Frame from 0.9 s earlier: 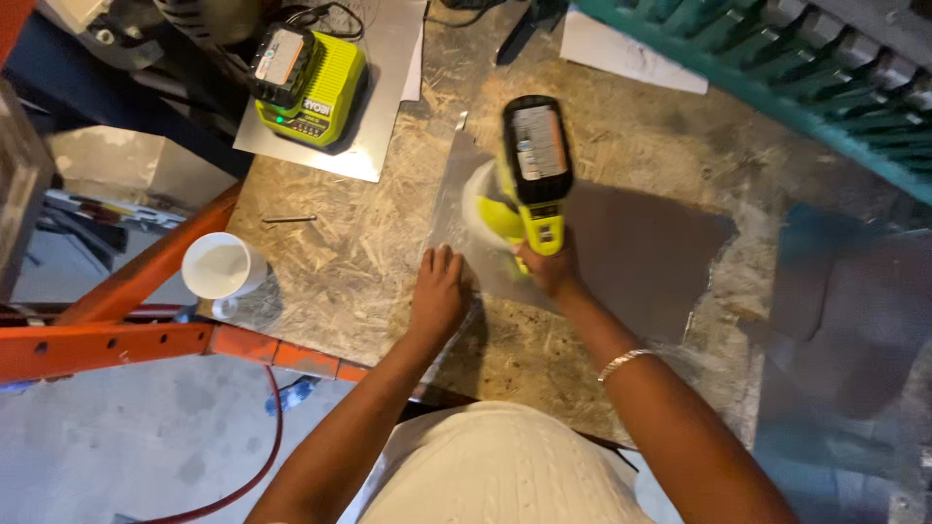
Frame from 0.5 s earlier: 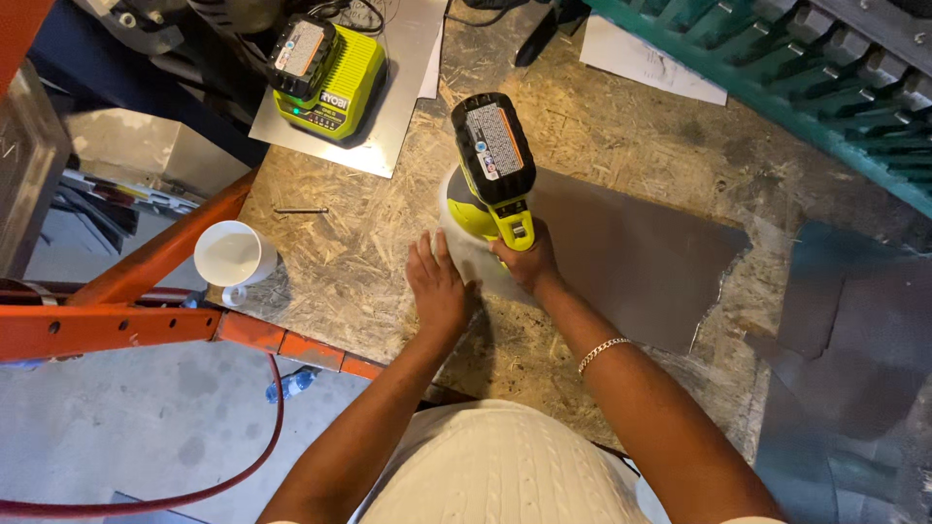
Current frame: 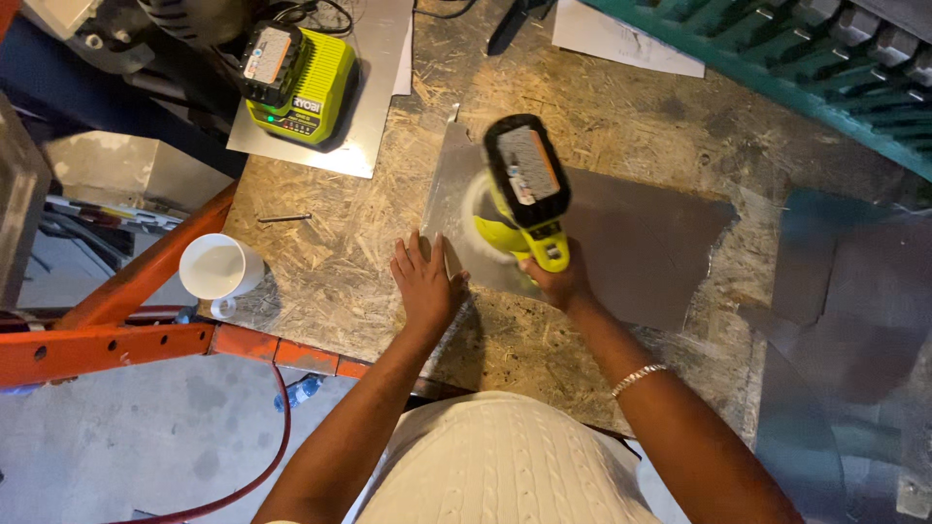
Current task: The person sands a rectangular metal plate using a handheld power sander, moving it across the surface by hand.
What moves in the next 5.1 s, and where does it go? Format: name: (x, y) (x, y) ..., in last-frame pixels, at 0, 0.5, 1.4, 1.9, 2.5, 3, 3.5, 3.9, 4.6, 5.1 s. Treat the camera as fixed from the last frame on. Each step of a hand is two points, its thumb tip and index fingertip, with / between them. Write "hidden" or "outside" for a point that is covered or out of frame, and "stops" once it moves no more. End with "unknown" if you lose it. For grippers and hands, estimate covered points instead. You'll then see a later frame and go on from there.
right hand: (519, 262)/(529, 258) (627, 262)/(636, 262) (635, 325)/(648, 327) (583, 303)/(594, 305) (629, 335)/(640, 336) (677, 362)/(697, 364) (647, 345)/(661, 349) (606, 319)/(618, 320) (542, 298)/(554, 303) (527, 280)/(539, 281)

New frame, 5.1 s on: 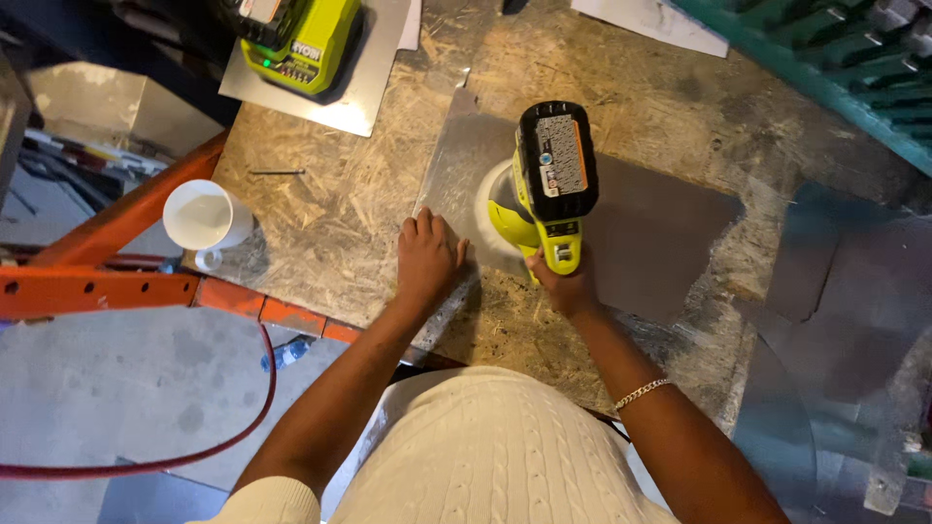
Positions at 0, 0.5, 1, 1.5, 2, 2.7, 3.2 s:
left hand: (466, 243)/(437, 221) (570, 257)/(549, 241) (557, 263)/(538, 272) (546, 294)/(537, 299) (539, 285)/(528, 285) (442, 239)/(428, 255) (456, 239)/(454, 254)
right hand: (522, 255)/(535, 257) (536, 286)/(542, 281) (600, 265)/(658, 216) (635, 264)/(655, 219) (636, 270)/(658, 221) (642, 269)/(661, 223) (649, 268)/(660, 223)

